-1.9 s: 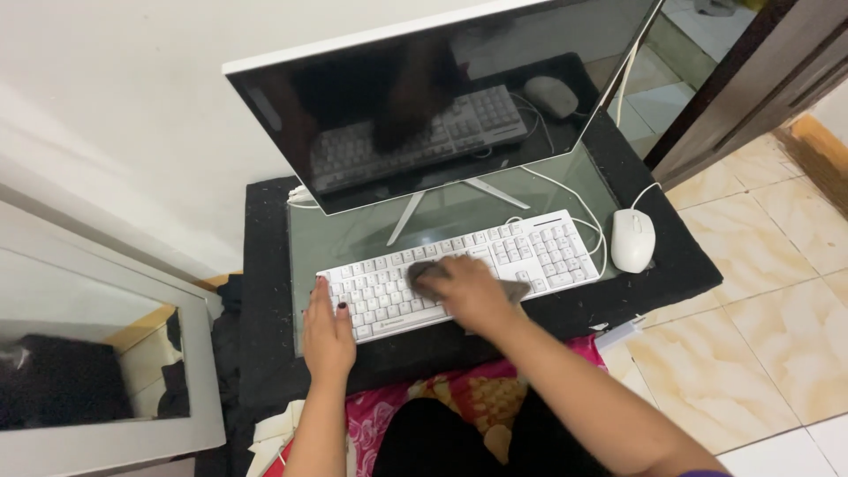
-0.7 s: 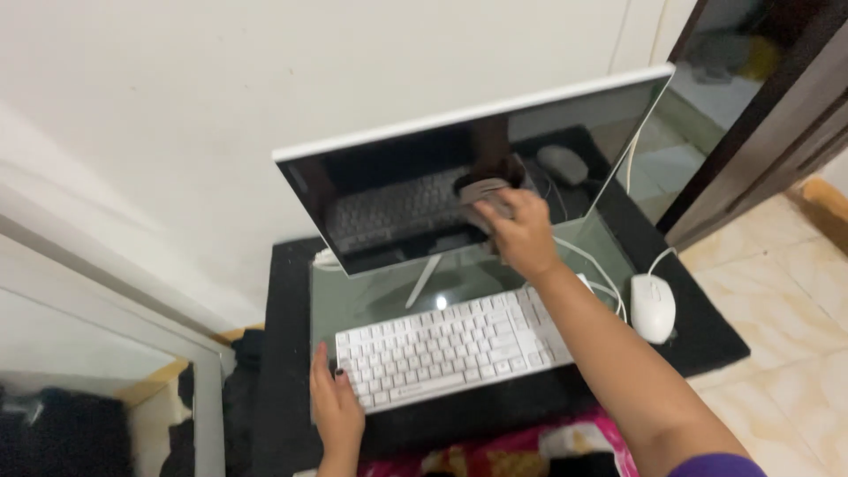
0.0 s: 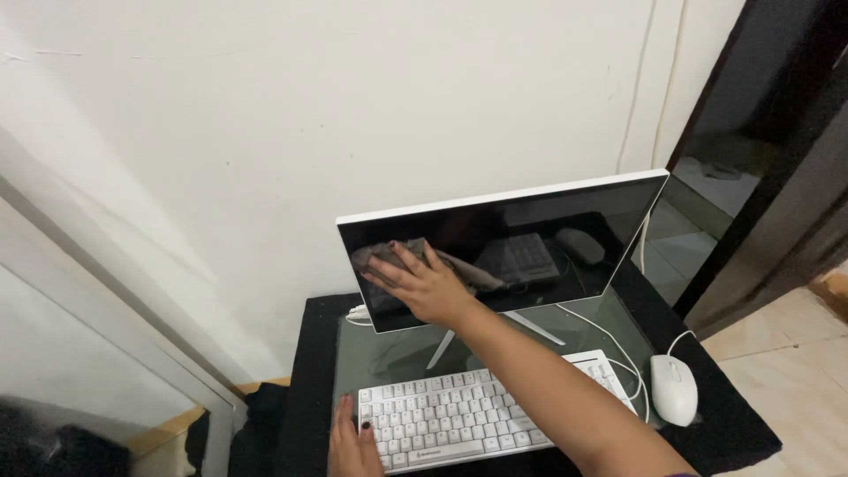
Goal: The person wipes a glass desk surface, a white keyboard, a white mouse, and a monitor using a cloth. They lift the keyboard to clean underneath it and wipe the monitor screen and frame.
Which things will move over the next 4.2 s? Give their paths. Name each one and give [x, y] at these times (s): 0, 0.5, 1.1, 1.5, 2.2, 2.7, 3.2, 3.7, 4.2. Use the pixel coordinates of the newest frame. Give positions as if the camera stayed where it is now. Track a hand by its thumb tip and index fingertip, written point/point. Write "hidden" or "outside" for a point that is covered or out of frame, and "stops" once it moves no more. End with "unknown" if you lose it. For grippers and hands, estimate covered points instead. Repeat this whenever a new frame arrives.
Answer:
gray-brown cleaning cloth: [408, 260] [467, 245] [419, 313] [512, 265] [426, 291] [591, 247] [550, 295] [436, 317] [567, 245]
right hand: [406, 283]/[367, 276] [459, 274]/[438, 248] [437, 329]/[399, 322] [513, 288]/[494, 258] [449, 316]/[420, 294] [594, 252]/[619, 217] [561, 287]/[595, 281] [434, 321]/[475, 301] [563, 248]/[597, 212]

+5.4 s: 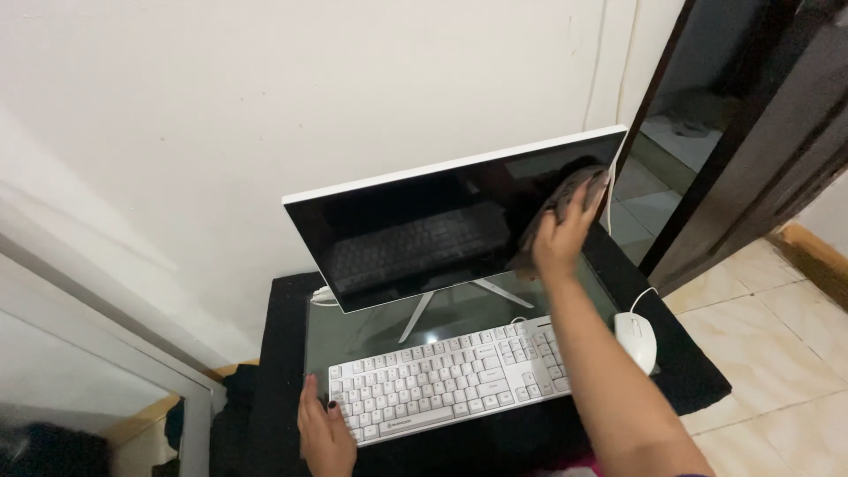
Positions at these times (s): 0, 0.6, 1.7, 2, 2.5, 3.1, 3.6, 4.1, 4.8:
gray-brown cleaning cloth: [558, 212] [558, 248] [333, 325] [349, 234] [371, 355] [457, 304] [463, 300] [497, 301] [468, 335]
left hand: [327, 403]/[310, 378] [331, 403]/[310, 377] [332, 401]/[313, 378] [330, 403]/[312, 376] [338, 400]/[312, 377] [340, 403]/[328, 376] stops
right hand: [552, 213]/[590, 176] [570, 240]/[602, 214] [350, 314]/[349, 299] [353, 249]/[346, 221] [338, 393]/[338, 382] [470, 302]/[459, 292] [452, 311]/[440, 304] [473, 316]/[455, 295] [484, 332]/[459, 319]

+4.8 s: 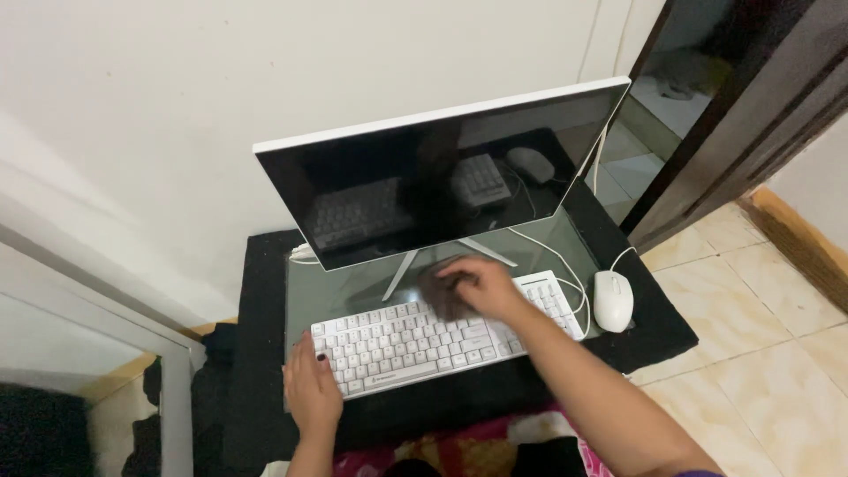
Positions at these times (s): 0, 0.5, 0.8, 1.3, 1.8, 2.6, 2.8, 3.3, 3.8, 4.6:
gray-brown cleaning cloth: [448, 290] [472, 316] [400, 355] [406, 357] [280, 382] [282, 330] [341, 336] [391, 338] [466, 313] [449, 305]
left hand: [320, 360]/[308, 334] [321, 364]/[302, 337] [386, 397]/[352, 343] [405, 391]/[417, 373] [268, 401]/[273, 375] [271, 350]/[275, 323] [394, 318]/[399, 312] [333, 357]/[316, 322] [336, 362]/[317, 330] [343, 366]/[320, 334]
right hand: [464, 287]/[439, 274] [491, 311]/[483, 299] [422, 374]/[393, 354] [453, 364]/[453, 330] [465, 361]/[466, 326] [440, 374]/[437, 335] [437, 375]/[433, 333] [382, 381]/[354, 344] [453, 326]/[448, 323] [437, 316]/[430, 304]

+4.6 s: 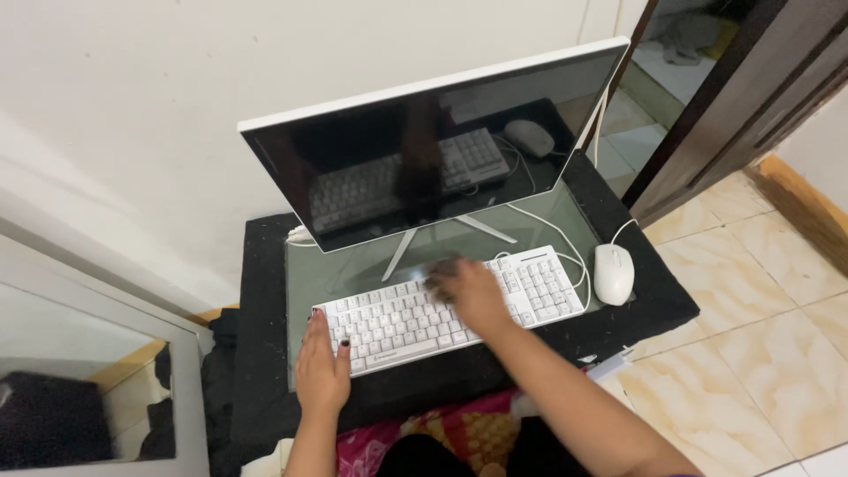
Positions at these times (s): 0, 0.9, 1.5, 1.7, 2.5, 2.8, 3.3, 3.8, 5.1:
gray-brown cleaning cloth: [447, 281] [481, 300] [392, 312] [374, 323] [431, 275] [537, 255] [481, 309] [506, 278] [540, 256]
left hand: [343, 344]/[319, 313] [341, 343]/[319, 313] [325, 356]/[303, 316] [313, 358]/[289, 323] [313, 351]/[287, 320] [314, 351]/[289, 320] [328, 350]/[309, 315] stops
right hand: [435, 292]/[427, 280] [489, 323]/[464, 303] [357, 333]/[337, 323] [326, 356]/[318, 345] [421, 287]/[424, 268] [539, 248]/[535, 240] [472, 331]/[442, 316] [493, 293]/[488, 280] [540, 254]/[528, 233]

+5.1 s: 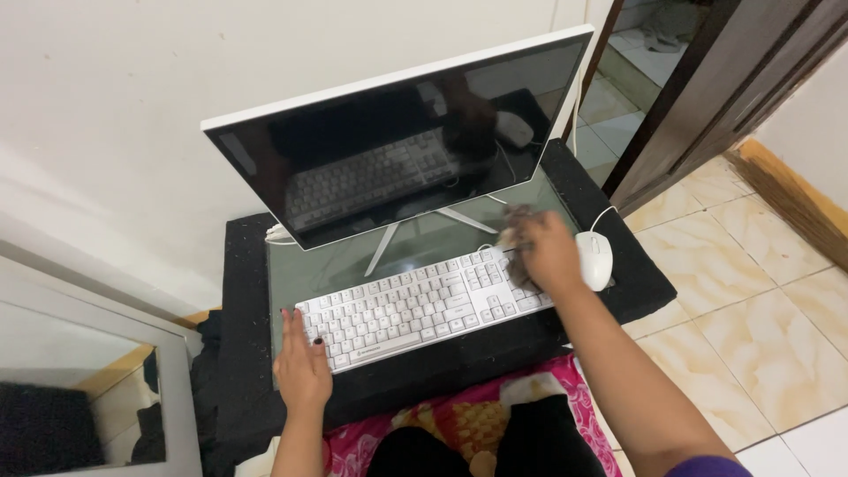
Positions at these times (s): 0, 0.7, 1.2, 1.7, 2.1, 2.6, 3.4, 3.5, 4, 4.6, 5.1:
gray-brown cleaning cloth: [523, 246] [530, 256] [469, 313] [545, 281] [434, 299] [419, 316] [385, 292] [380, 284] [380, 301] [543, 252] [486, 283]
left hand: [316, 341]/[296, 312] [316, 342]/[297, 312] [314, 343]/[298, 312] [314, 343]/[298, 314] [311, 348]/[295, 314] [301, 351]/[286, 316] [279, 360]/[259, 323] [278, 360]/[258, 322] [287, 357]/[259, 324] [292, 350]/[264, 320] [317, 353]/[293, 312]
right hand: [524, 244]/[511, 223] [509, 268]/[495, 251] [460, 340]/[435, 317] [555, 287]/[552, 265] [405, 307]/[396, 309] [405, 333]/[378, 327] [367, 300]/[355, 287] [372, 275]/[355, 262] [362, 297]/[350, 289] [547, 232]/[540, 230] [492, 285]/[467, 272]

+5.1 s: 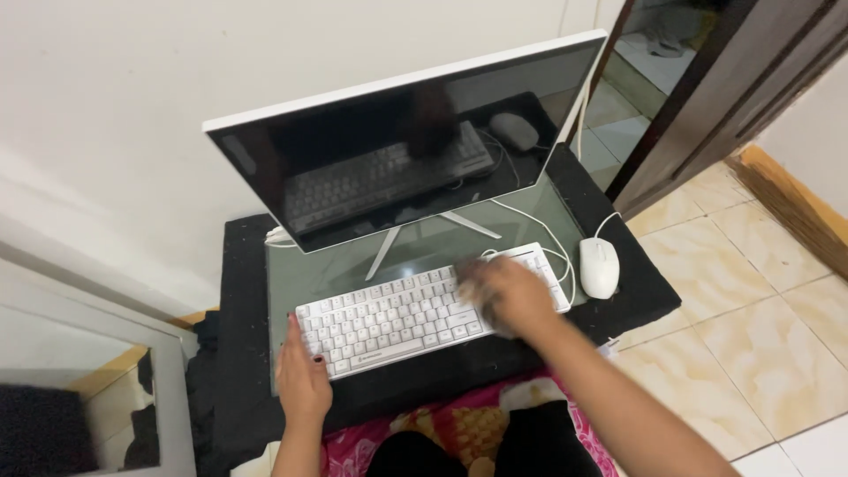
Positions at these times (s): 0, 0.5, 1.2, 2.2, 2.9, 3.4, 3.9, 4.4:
gray-brown cleaning cloth: [488, 290] [557, 270] [531, 284] [548, 278] [513, 283] [485, 265] [454, 261] [357, 283]
left hand: [315, 359]/[291, 318] [319, 351]/[292, 317] [321, 352]/[292, 318] [319, 353]/[292, 319] [332, 354]/[301, 316] [324, 350]/[297, 316] [296, 340]/[275, 312] [275, 239]/[283, 224]
right hand: [493, 292]/[468, 279] [560, 257]/[558, 256] [529, 277]/[527, 267] [547, 292]/[537, 256] [509, 300]/[483, 283] [470, 259]/[456, 246] [457, 237]/[456, 239] [367, 243]/[371, 250]

